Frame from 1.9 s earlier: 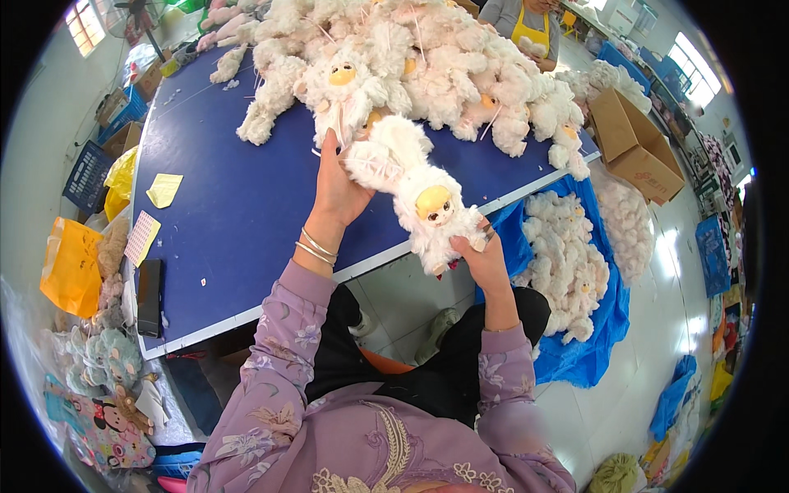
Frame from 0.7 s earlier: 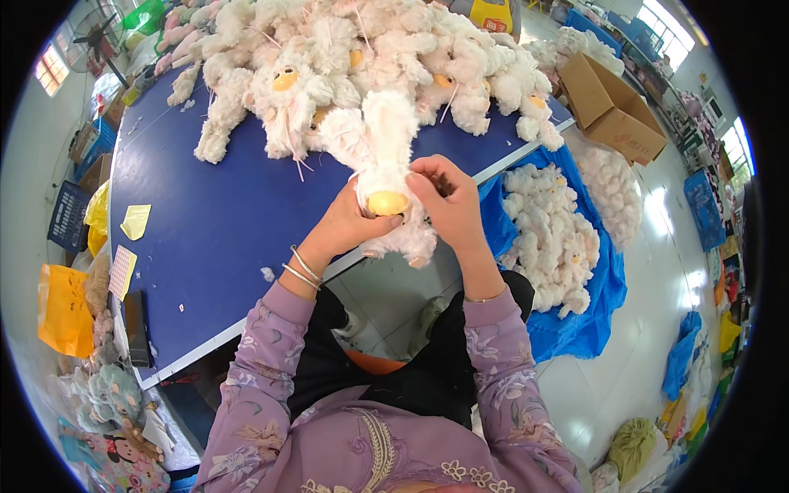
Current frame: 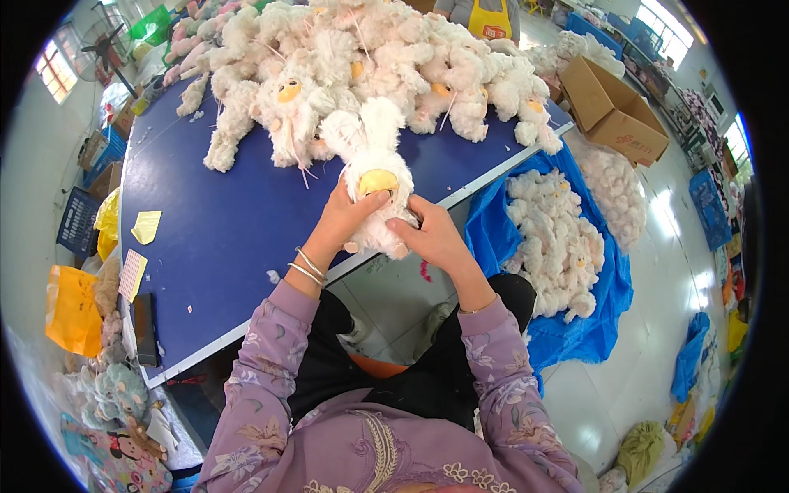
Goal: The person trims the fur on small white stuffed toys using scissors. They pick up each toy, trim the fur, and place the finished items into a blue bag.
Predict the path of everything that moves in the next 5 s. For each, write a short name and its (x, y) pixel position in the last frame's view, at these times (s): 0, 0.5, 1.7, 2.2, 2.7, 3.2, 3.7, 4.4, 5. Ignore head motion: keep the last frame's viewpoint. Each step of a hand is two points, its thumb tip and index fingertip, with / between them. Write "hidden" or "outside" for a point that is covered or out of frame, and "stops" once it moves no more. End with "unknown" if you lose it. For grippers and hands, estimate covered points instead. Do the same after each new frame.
white plush bunny toy: (376, 182) (633, 190) hidden hidden hidden hidden hidden hidden hidden
white plush bunny toy: (291, 99) (295, 97) (264, 121) (395, 222) (387, 186) (386, 195) (380, 203) (404, 189) (403, 190)
small scissors with pink cord: (415, 216) (508, 181) (432, 190) (415, 259) (417, 198) (411, 199) (410, 215) (437, 205) (434, 210)
left hand: (385, 194)/(380, 168) (306, 136)/(276, 122) (230, 156)/(248, 144) (378, 146)/(397, 145) (358, 129)/(391, 131) (375, 163)/(385, 163) (340, 141)/(361, 143) (370, 151)/(376, 153) (380, 157)/(382, 142)
right hand: (394, 224)/(403, 217) (488, 179)/(479, 175) (421, 186)/(413, 197) (402, 209)/(391, 217) (394, 211)/(389, 187) (386, 226)/(410, 197) (387, 242)/(408, 210) (403, 228)/(430, 196) (399, 228)/(418, 203)

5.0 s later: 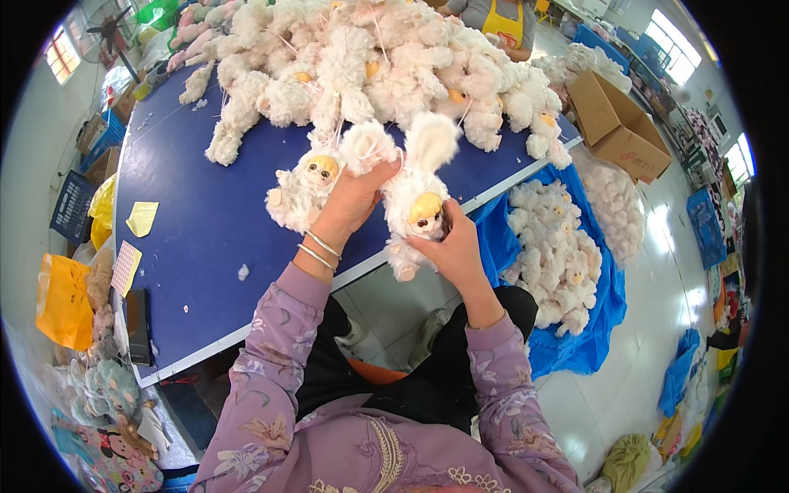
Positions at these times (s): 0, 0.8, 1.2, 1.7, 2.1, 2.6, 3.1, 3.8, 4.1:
white plush bunny toy: (415, 197) (441, 190) (447, 212) (432, 200) (430, 186) (434, 201) (433, 213) (417, 177) (418, 177)
small scissors with pink cord: (445, 219) (486, 193) (488, 177) (497, 215) (539, 212) (492, 211) (479, 218) (483, 203) (473, 206)
left hand: (395, 162)/(397, 146) (440, 246)/(445, 206) (446, 251)/(454, 202) (437, 238)/(438, 200) (438, 236)/(438, 199) (441, 243)/(443, 199) (433, 216)/(438, 195) (437, 221)/(431, 190) (435, 216)/(423, 173)
right hand: (409, 237)/(429, 211) (484, 176)/(473, 182) (462, 180)/(457, 189) (463, 230)/(470, 208) (517, 199)/(492, 194) (470, 195)/(460, 186) (460, 206)/(457, 193) (457, 207)/(458, 191) (444, 225)/(448, 199)

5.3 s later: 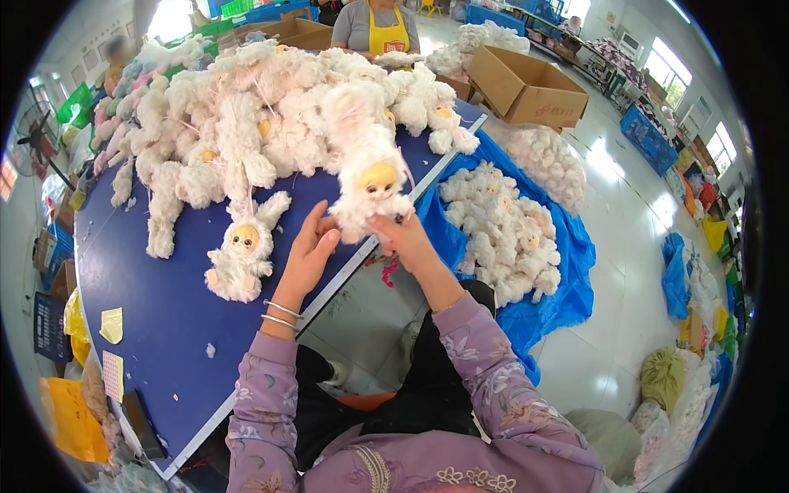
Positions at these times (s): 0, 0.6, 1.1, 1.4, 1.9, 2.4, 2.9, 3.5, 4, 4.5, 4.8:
white plush bunny toy: (369, 170) (439, 76) (432, 69) (426, 90) (337, 204) (332, 238) (341, 247) (356, 258) (357, 229) (384, 258) (345, 267)
small scissors with pink cord: (398, 219) hidden hidden hidden hidden hidden hidden hidden hidden (442, 294) (430, 299)
sheet of red arrow stickers: (112, 375) (112, 375) (112, 375) (112, 375) (117, 364) (117, 369) (235, 347) (376, 279) (389, 291) (387, 361) (387, 352)
left hand: (337, 233)/(327, 206) (342, 239)/(345, 232) (347, 242)/(351, 236) (347, 235)/(351, 227) (117, 368)/(111, 362) (116, 376)/(97, 361) (218, 366)/(216, 327) (361, 290)/(379, 284) (365, 272)/(383, 276) (373, 349)/(385, 335) (372, 341)/(383, 335)
right hand: (372, 219)/(374, 207) (430, 96)/(434, 102) (422, 89)/(428, 96) (422, 141)/(421, 138) (348, 255)/(346, 242) (356, 284)/(358, 242) (356, 302)/(361, 262) (401, 332)/(395, 312) (396, 328)/(395, 298) (406, 308)/(399, 293) (400, 307)/(399, 297)

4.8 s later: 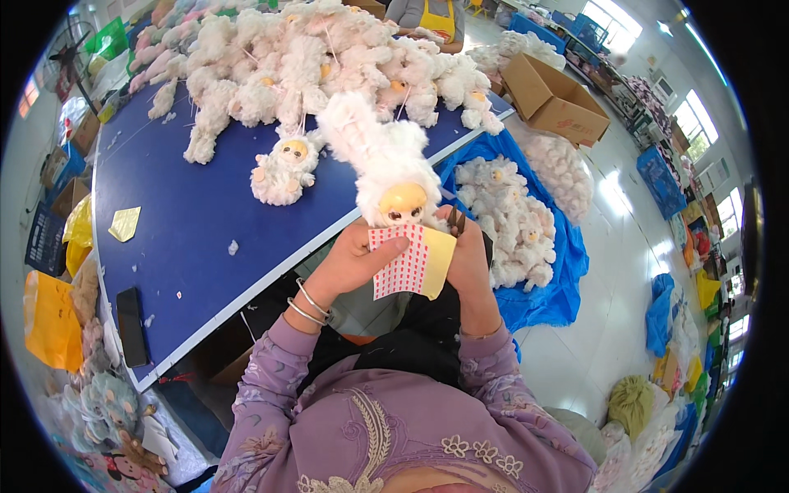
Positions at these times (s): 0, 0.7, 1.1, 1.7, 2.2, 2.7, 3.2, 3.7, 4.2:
white plush bunny toy: (392, 179) (376, 160) (378, 158) (385, 156) (388, 157) (390, 160) (389, 160) (391, 161) (389, 167)
small scissors with pink cord: (455, 222) (463, 221) (463, 225) (469, 219) (476, 218) (477, 221) (479, 225) (481, 226) (528, 233)
sheet of red arrow stickers: (412, 260) (408, 243) (414, 243) (421, 253) stops
left hand: (404, 243)/(411, 244) (401, 219)/(408, 224) (408, 219)/(417, 222) (416, 225)/(421, 227) (420, 224)/(426, 228) (419, 232)/(426, 225) (419, 232)/(428, 228) (421, 231)/(429, 231) (414, 241)/(425, 234)
right hand: (429, 223)/(428, 216) (432, 226)/(439, 197) (428, 226)/(429, 200) (434, 221)/(442, 209) (440, 220)/(450, 214) (442, 222)/(449, 215) (443, 225)/(449, 215) (446, 225)/(453, 219) (476, 234)/(486, 229)

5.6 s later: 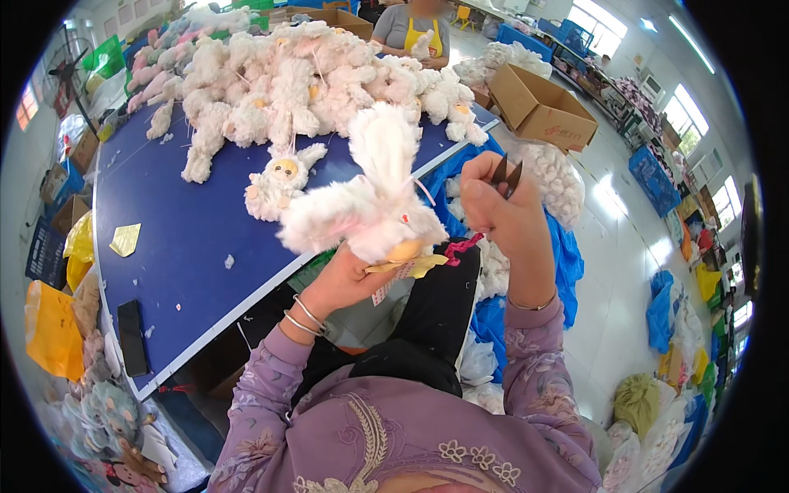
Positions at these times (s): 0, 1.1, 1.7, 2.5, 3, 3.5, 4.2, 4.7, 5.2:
white plush bunny toy: (382, 212) (513, 142) (520, 154) (522, 155) (478, 166) (475, 178) (482, 170) (511, 177) (563, 94)
sheet of red arrow stickers: (404, 271) (369, 238) (353, 229) (356, 227) (401, 123) (354, 99) (340, 149) (339, 184) (348, 190)
left hand: (397, 272)/(405, 242) (381, 215)/(381, 194) (361, 205)/(366, 201) (364, 203)/(367, 203) (406, 95)/(428, 107) (339, 61)/(352, 80) (327, 114)/(339, 134) (335, 150)/(345, 168) (347, 161)/(357, 173)
right hand: (460, 194)/(459, 185) (500, 168)/(500, 165) (517, 172)/(521, 176) (517, 173)/(522, 176) (495, 205)/(492, 181) (488, 215)/(485, 200) (490, 205)/(487, 193) (525, 188)/(520, 184) (487, 165)/(483, 177)

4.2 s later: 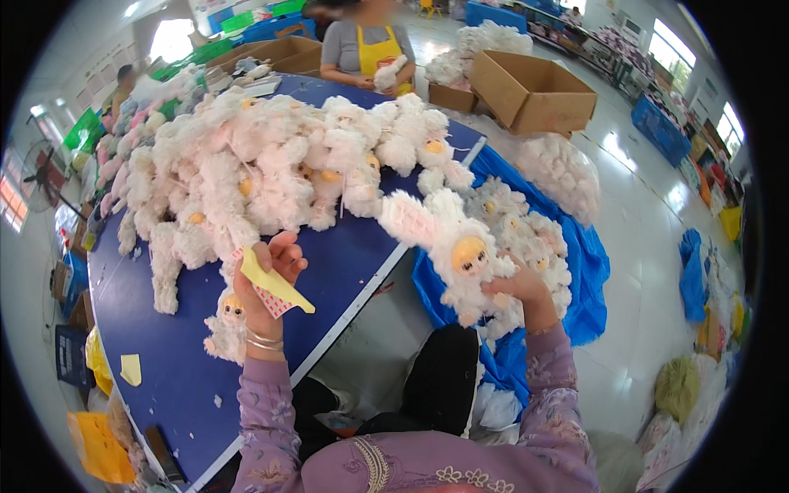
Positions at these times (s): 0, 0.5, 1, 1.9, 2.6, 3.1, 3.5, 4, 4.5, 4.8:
white plush bunny toy: (461, 253) (506, 230) (555, 87) hidden hidden hidden hidden hidden hidden hidden
white plush bunny toy: (229, 323) (229, 323) (229, 323) (229, 323) (237, 321) (321, 313) (329, 319) (327, 323) (339, 330) (356, 343)
small scissors with pink cord: hidden hidden (491, 208) (479, 291) (384, 330) (356, 303) (381, 312) (401, 307) (392, 313) (412, 312)
sheet of red arrow stickers: (274, 286) (293, 311) (305, 311) (133, 392) (139, 401) stops
left hand: (241, 254)/(264, 273) (274, 275)/(291, 295) (292, 283)/(308, 294) (125, 395)/(123, 389) (242, 316)/(225, 300) (321, 340)/(313, 318) (327, 338)/(317, 288) (344, 337)/(324, 295) (355, 342)/(328, 300) (360, 350)/(349, 313)
right hand: (479, 288)/(476, 266) (526, 236)/(519, 225) (476, 209)/(474, 221) (460, 296)/(459, 297) (366, 339)/(367, 338) (329, 317)/(333, 296) (358, 336)/(345, 295) (364, 318)/(368, 297) (379, 325)/(371, 329) (392, 328)/(384, 333)

